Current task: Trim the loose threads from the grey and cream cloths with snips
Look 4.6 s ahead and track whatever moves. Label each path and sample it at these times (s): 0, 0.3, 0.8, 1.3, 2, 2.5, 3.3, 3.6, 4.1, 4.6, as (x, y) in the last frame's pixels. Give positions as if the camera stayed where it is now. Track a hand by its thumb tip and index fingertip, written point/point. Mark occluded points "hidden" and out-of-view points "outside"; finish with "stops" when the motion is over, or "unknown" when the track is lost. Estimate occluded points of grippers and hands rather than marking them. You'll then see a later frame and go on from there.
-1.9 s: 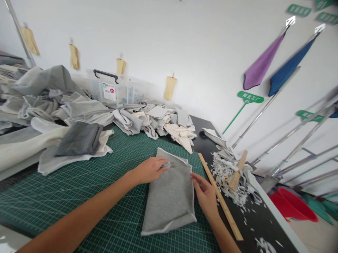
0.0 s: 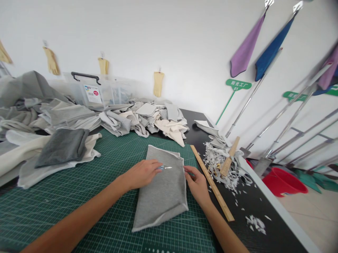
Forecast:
blue thread snips: (164, 167) (163, 169) (165, 171) (162, 169) (163, 172) (164, 173) (165, 169) (168, 189) (171, 183) (171, 187)
left hand: (161, 170)/(165, 167) (161, 170)/(165, 168) (164, 176)/(168, 169) (159, 173)/(164, 167) (162, 176)/(167, 169) (161, 176)/(166, 172) (165, 172)/(167, 170) (164, 190)/(169, 186) (168, 189)/(173, 184) (167, 190)/(172, 185)

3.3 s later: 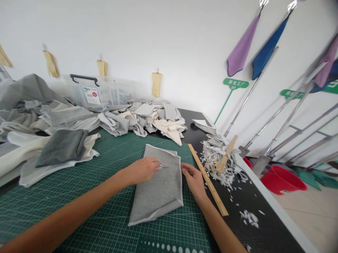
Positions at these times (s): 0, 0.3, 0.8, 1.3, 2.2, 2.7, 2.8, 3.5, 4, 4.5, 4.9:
blue thread snips: (161, 167) (163, 185) (166, 180) (166, 184) (163, 176) (158, 184) (157, 181) (126, 147) (124, 146) (124, 147) (125, 149)
grey cloth with white edging: (158, 186) (158, 186) (158, 186) (158, 186) (158, 186) (158, 186) (158, 186) (158, 186) (155, 178) (162, 142) (87, 92)
left hand: (161, 169)/(163, 168) (159, 186)/(165, 183) (163, 185)/(169, 180) (163, 186)/(168, 182) (161, 181)/(166, 176) (155, 186)/(161, 182) (154, 184)/(160, 178) (127, 147)/(129, 145) (123, 147)/(127, 147) (123, 149)/(128, 148) (124, 151)/(128, 149)
right hand: (183, 168)/(180, 165) (184, 168)/(181, 164) (184, 168)/(181, 164) (184, 169)/(182, 164) (184, 169)/(182, 163) (184, 169)/(183, 163) (184, 169)/(183, 163) (184, 167)/(184, 161) (157, 196)/(161, 173) (164, 146)/(167, 148) (69, 101)/(79, 99)

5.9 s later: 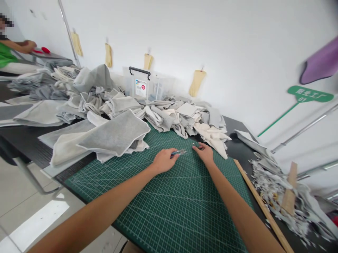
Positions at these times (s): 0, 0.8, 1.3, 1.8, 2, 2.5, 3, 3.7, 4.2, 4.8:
blue thread snips: (178, 153) (178, 152) (177, 153) (179, 153) (178, 151) (177, 152) (176, 149) (172, 148) (173, 144) hidden
folded pale grey-cream cloth: (187, 110) (187, 110) (187, 110) (187, 110) (187, 110) (187, 110) (187, 110) (216, 85) (225, 151) (211, 199)
left hand: (179, 154)/(180, 153) (179, 155)/(179, 154) (180, 156)/(180, 154) (180, 155)/(180, 154) (179, 154)/(180, 153) (180, 152)/(181, 153) (177, 149)/(180, 151) (177, 146)/(181, 149) (176, 146)/(177, 147) unknown
right hand: (194, 147)/(198, 144) (241, 158)/(239, 157) (310, 207)/(299, 204) (315, 216)/(308, 209) (263, 211)/(257, 202) (212, 166)/(209, 160) (191, 118)/(190, 110) (227, 79)/(224, 86) (258, 142)/(258, 151) (249, 236)/(221, 211)

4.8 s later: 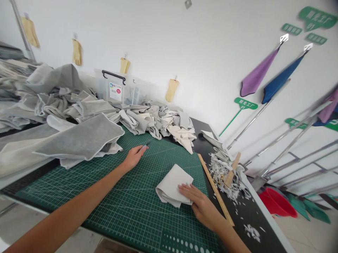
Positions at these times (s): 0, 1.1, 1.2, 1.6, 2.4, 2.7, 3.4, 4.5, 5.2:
blue thread snips: hidden (150, 157) (151, 159) (178, 180) (181, 180) (179, 179) (178, 180) (181, 186) (180, 184)
folded pale grey-cream cloth: (175, 186) (166, 192) (168, 195) stops
right hand: (196, 204)/(178, 191) (184, 216)/(174, 202) (188, 207)/(181, 196) (181, 188)/(178, 174) (185, 182)/(180, 176) (184, 181)/(179, 176) (183, 181)/(179, 178) (182, 189)/(179, 179) (181, 186)/(177, 181)

